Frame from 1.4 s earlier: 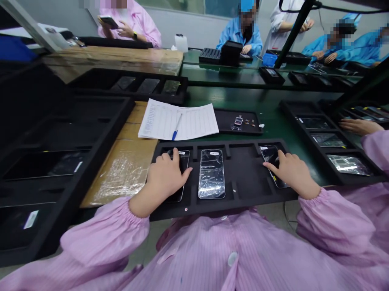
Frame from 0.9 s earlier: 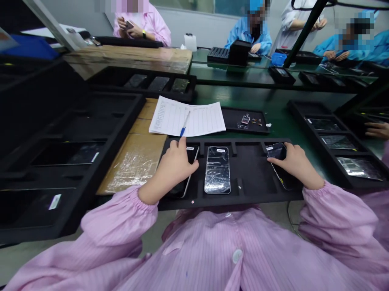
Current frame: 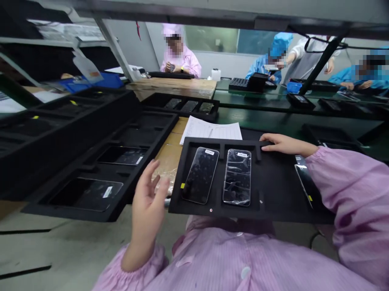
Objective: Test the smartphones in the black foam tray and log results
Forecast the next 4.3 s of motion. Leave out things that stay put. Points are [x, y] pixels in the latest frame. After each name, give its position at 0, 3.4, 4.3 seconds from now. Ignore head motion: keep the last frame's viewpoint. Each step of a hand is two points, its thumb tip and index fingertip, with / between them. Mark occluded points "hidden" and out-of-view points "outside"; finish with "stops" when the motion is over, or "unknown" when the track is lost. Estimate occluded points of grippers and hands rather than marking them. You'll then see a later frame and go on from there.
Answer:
black foam tray with four slots: [255, 179] [234, 180] [234, 182]
smartphone with yellow tab: [201, 175] [295, 190] [295, 187]
smartphone with wrinkled film: [238, 177] [262, 178] [264, 183]
smartphone with white label: [309, 188] [196, 175] [193, 175]
right hand: [260, 150]/[259, 147] [244, 185]/[242, 171] [239, 188]/[239, 174]

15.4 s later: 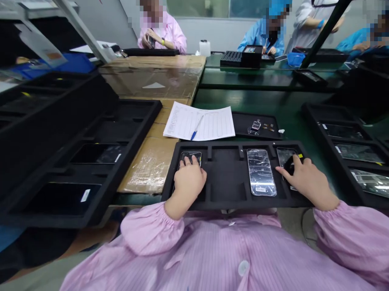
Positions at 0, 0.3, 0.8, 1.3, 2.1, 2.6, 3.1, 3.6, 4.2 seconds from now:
left hand: [199, 167]/[193, 156] [199, 165]/[193, 155] [186, 159]/[180, 151] [187, 175]/[185, 165] [187, 170]/[189, 157] [181, 174]/[182, 156] [180, 174]/[184, 154] [174, 170]/[175, 155] [184, 167]/[193, 158]
right hand: [278, 165]/[294, 158] [277, 164]/[293, 157] [249, 168]/[267, 155] [247, 165]/[265, 154] [259, 167]/[276, 145] [313, 170]/[322, 159] [296, 169]/[292, 161] [301, 161]/[292, 153] [264, 168]/[256, 158]

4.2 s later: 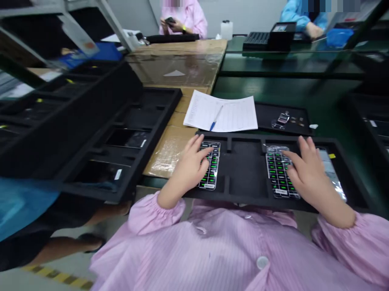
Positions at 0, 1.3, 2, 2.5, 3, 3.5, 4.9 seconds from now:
left hand: [203, 157]/[211, 149] [202, 138]/[204, 138] [199, 160]/[205, 148] [207, 168]/[212, 156] [207, 168]/[214, 155] [208, 180]/[222, 164] [203, 169]/[211, 149]
right hand: [288, 166]/[280, 154] [289, 146]/[288, 142] [296, 172]/[287, 159] [288, 175]/[280, 164] [294, 182]/[283, 174] [333, 166]/[326, 146] [346, 179]/[339, 162]

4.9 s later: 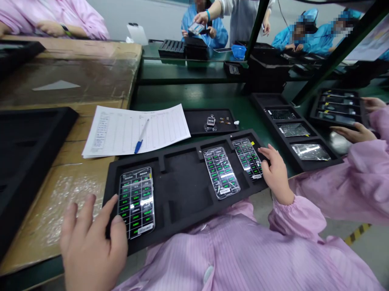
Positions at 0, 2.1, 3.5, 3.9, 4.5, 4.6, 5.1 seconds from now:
smartphone with white label: [136, 202] [110, 220] [142, 214] [144, 205] stops
left hand: [122, 217]/[116, 191] [117, 201]/[102, 184] [148, 183]/[144, 176] [150, 178]/[148, 171] [119, 194]/[118, 181] [104, 221]/[102, 195] [113, 253]/[120, 224]

